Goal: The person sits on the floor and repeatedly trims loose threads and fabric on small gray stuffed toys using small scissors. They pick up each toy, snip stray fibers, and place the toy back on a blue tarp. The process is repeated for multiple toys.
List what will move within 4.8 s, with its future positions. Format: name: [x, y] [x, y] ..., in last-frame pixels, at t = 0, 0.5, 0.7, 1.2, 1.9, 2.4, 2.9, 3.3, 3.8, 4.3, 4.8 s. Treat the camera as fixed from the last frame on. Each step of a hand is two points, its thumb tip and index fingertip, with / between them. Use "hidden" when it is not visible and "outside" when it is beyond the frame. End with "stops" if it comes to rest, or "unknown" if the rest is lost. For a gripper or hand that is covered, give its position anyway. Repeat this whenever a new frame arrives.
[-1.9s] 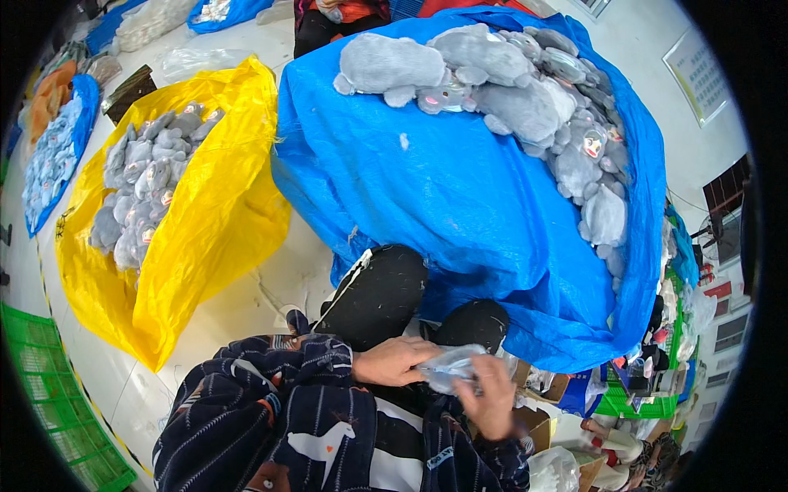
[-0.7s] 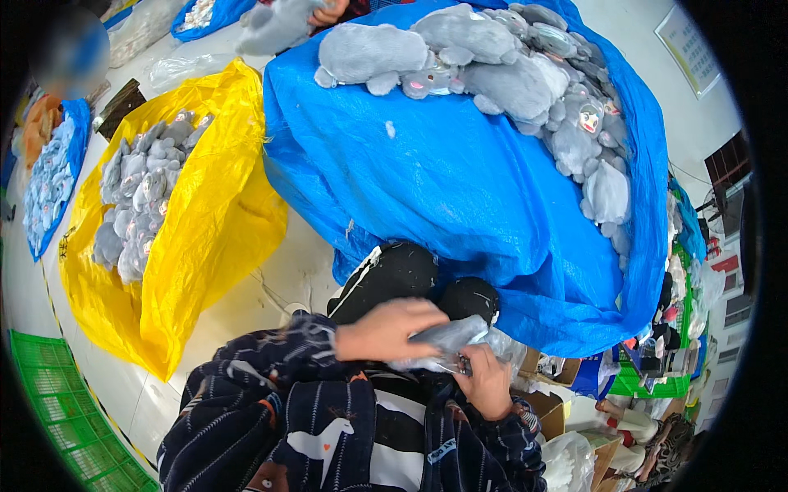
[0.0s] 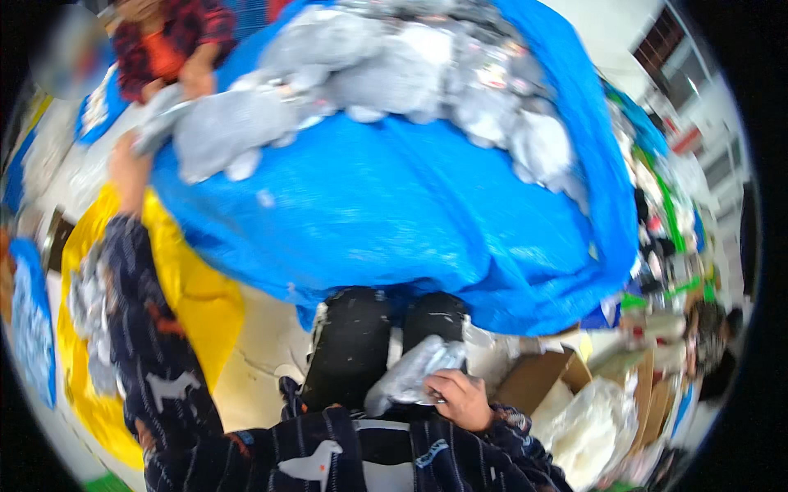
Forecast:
gray plush bear toy: [412, 374] [414, 377] [421, 378] [429, 388] [409, 384] [405, 370] [401, 364] [395, 358] [386, 357] stops
gray plush bear toy: [160, 119] [432, 200] [453, 201] stops
small scissors: [436, 395] [436, 394] [446, 394] [473, 379] [466, 354] [461, 337] [458, 342] [456, 347] [388, 371] [379, 364] [373, 365]
left hand: [141, 150]/[133, 130] [387, 222]/[411, 197] [419, 285]/[429, 243] [402, 410]/[410, 398] [391, 385]/[391, 364] [390, 346]/[398, 339] [381, 325]/[392, 324] [357, 381]/[350, 349] [358, 371]/[361, 362] [372, 374]/[376, 369] [374, 379]/[376, 372]
right hand: [431, 397]/[425, 381] [427, 391]/[429, 378] [436, 392]/[442, 384] [460, 375]/[468, 367] [430, 394]/[434, 383] [441, 346]/[440, 340] [430, 353]/[433, 350] [436, 347]/[440, 332] [385, 385]/[388, 357] [389, 372]/[385, 349] [390, 373]/[378, 350]

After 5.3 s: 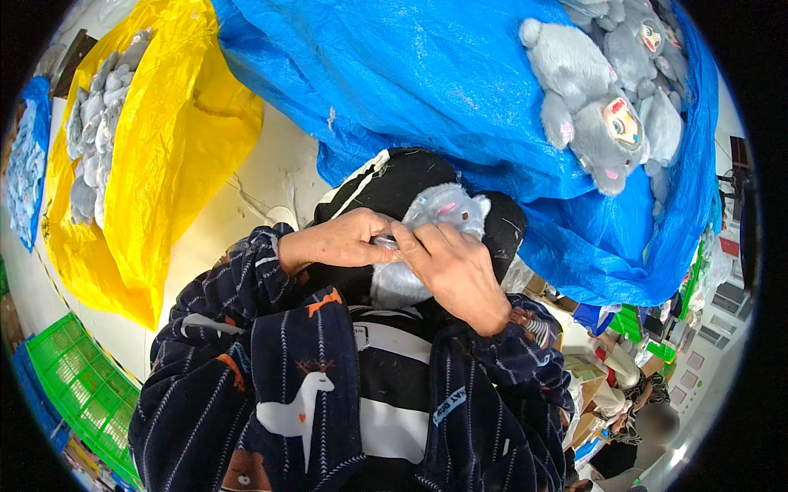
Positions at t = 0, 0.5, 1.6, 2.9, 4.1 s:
gray plush bear toy: [426, 240] [428, 237] [425, 240] [452, 224] [450, 231]
small scissors: [387, 242] [393, 245] [482, 266] [517, 265] hidden
left hand: [395, 262]/[399, 251] [403, 257]/[406, 245] [404, 249]/[415, 233] [446, 289]/[460, 281] [435, 160]/[427, 181]
right hand: [417, 259]/[404, 224] [394, 249]/[398, 224] [466, 263]/[471, 263] [507, 267]/[519, 245] [493, 205]/[492, 196]

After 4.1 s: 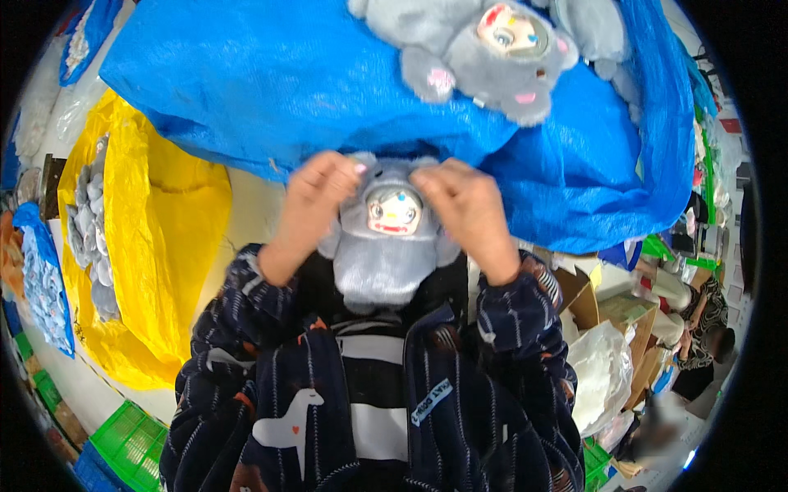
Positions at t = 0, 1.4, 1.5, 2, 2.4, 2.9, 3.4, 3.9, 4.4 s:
gray plush bear toy: [387, 234] [384, 212] [387, 212] [368, 216] [370, 221] [16, 203] hidden hidden hidden
gray plush bear toy: [468, 47] [468, 47] [468, 47] [468, 47] [468, 47] [468, 47] [421, 169] [398, 255] [404, 259]
small scissors: hidden [436, 267] [440, 262] [432, 285] [493, 226] [564, 143] [438, 343] [469, 293] [482, 261]
left hand: [343, 173]/[346, 194] [356, 230]/[357, 204] [368, 244]/[366, 213] [342, 228]/[355, 214] [324, 248]/[351, 239] [79, 248]/[84, 208] [403, 288]/[376, 229] [366, 290]/[359, 242] [388, 299]/[381, 250]
right hand: [422, 191]/[422, 180] [421, 274]/[428, 252] [406, 273]/[411, 254] [399, 290]/[403, 305] [404, 295]/[408, 274] [530, 131]/[524, 133] [403, 295]/[420, 289] [441, 285]/[451, 268] [451, 270]/[459, 263]

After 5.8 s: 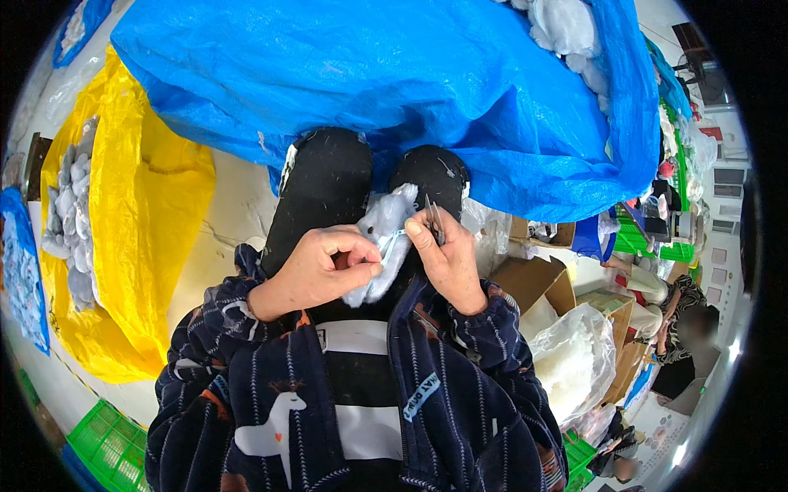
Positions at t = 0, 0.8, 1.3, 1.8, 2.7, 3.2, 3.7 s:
gray plush bear toy: [382, 244] [385, 242] [395, 234] [404, 239] [405, 211] [416, 222] [405, 212]
small scissors: [433, 221] [432, 227] [560, 221] [630, 219] [614, 179] [604, 157] [543, 176]
sheet of red stickers: hidden hidden hidden hidden [606, 146] [606, 147] [551, 121]
left hand: [375, 272]/[375, 266] [373, 272]/[373, 266] [377, 261]/[373, 256] [388, 244]/[383, 239] [443, 231]/[441, 227] [453, 205]/[449, 205] [518, 119]/[517, 134]
right hand: [406, 223]/[413, 227] [408, 218]/[411, 215] [407, 201]/[410, 199] [632, 207]/[625, 203] [616, 167]/[624, 157] [596, 161]/[601, 157] [553, 167]/[561, 145]

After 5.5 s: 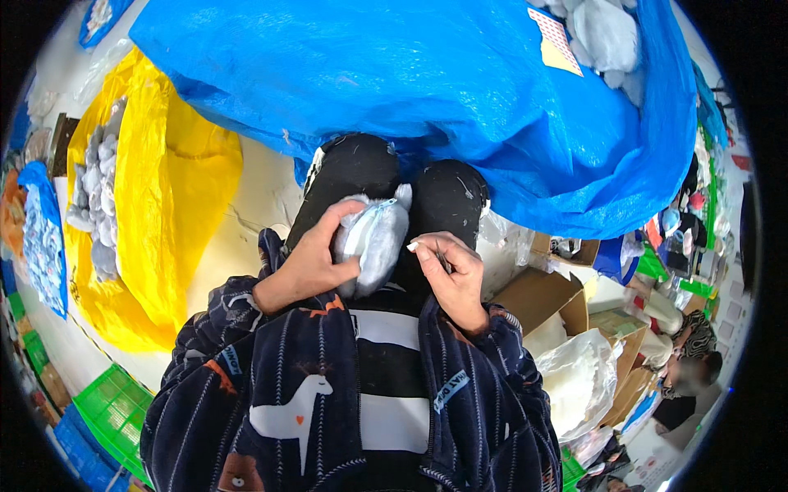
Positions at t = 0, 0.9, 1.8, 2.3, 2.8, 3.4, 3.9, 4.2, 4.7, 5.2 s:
gray plush bear toy: [373, 241] [378, 227] [409, 210] [403, 208] [347, 216] [656, 380] hidden hidden hidden hidden
gray plush bear toy: outside outside outside outside outside outside outside outside outside [378, 172]
small scissors: [446, 263] [421, 242] [426, 243] [399, 247] [414, 223] [626, 440] [650, 318] [613, 133] outside [465, 104]
left hand: [356, 256]/[367, 210] [363, 274]/[363, 247] [382, 246]/[393, 230] [378, 237]/[389, 221] [290, 216]/[290, 191] [406, 185]/[420, 181] [381, 192]/[389, 187] [384, 165]/[393, 156] [343, 148]/[346, 123] [351, 214]/[354, 157]
right hand: [416, 251]/[415, 242] [395, 228]/[392, 216] [415, 252]/[408, 233] [408, 253]/[403, 231] [396, 255]/[396, 217] [640, 429]/[640, 420] [604, 217]/[599, 196] [588, 105]/[591, 89] outside [431, 248]/[438, 226]

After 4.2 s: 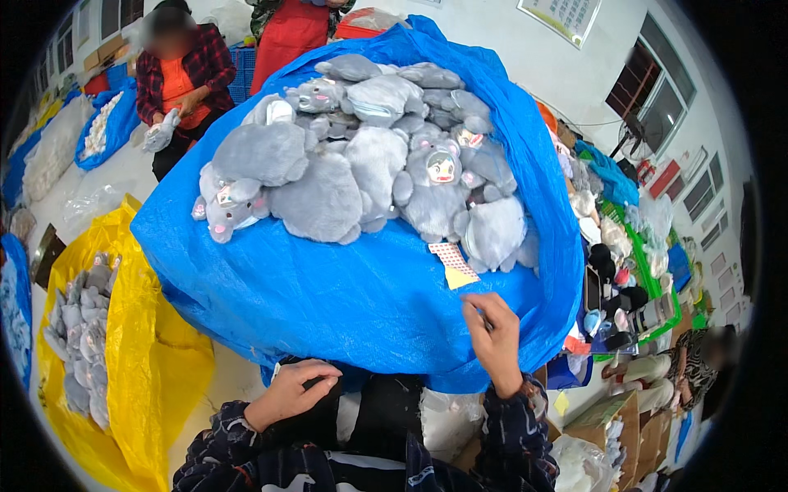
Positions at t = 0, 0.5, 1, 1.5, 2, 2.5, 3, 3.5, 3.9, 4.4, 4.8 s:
gray plush bear toy: [318, 199] [319, 201] [333, 402] [340, 415] [342, 411] [339, 404] [315, 364] [334, 398] [342, 405] [334, 402] [335, 400]
small scissors: [485, 321] [374, 238] [380, 335] [386, 416] [400, 407] [414, 391] [400, 405] [397, 397] [381, 404] [357, 415] [318, 417]
left hand: [334, 381]/[338, 375] [306, 375]/[306, 359] [316, 414]/[313, 378] [328, 422]/[334, 394] [334, 415]/[340, 393] [295, 392]/[295, 392] [284, 380]/[285, 356] [303, 403]/[300, 381] [308, 417]/[311, 401] [311, 405]/[324, 402] [315, 416]/[322, 413]
right hand: [463, 311]/[464, 298] [347, 234]/[351, 244] [367, 430]/[366, 419] [376, 422]/[375, 411] [379, 409]/[382, 408] [382, 400]/[387, 385] [374, 412]/[375, 409] [376, 399]/[380, 393] [363, 421]/[364, 405] [337, 412]/[338, 403] [326, 414]/[317, 400]

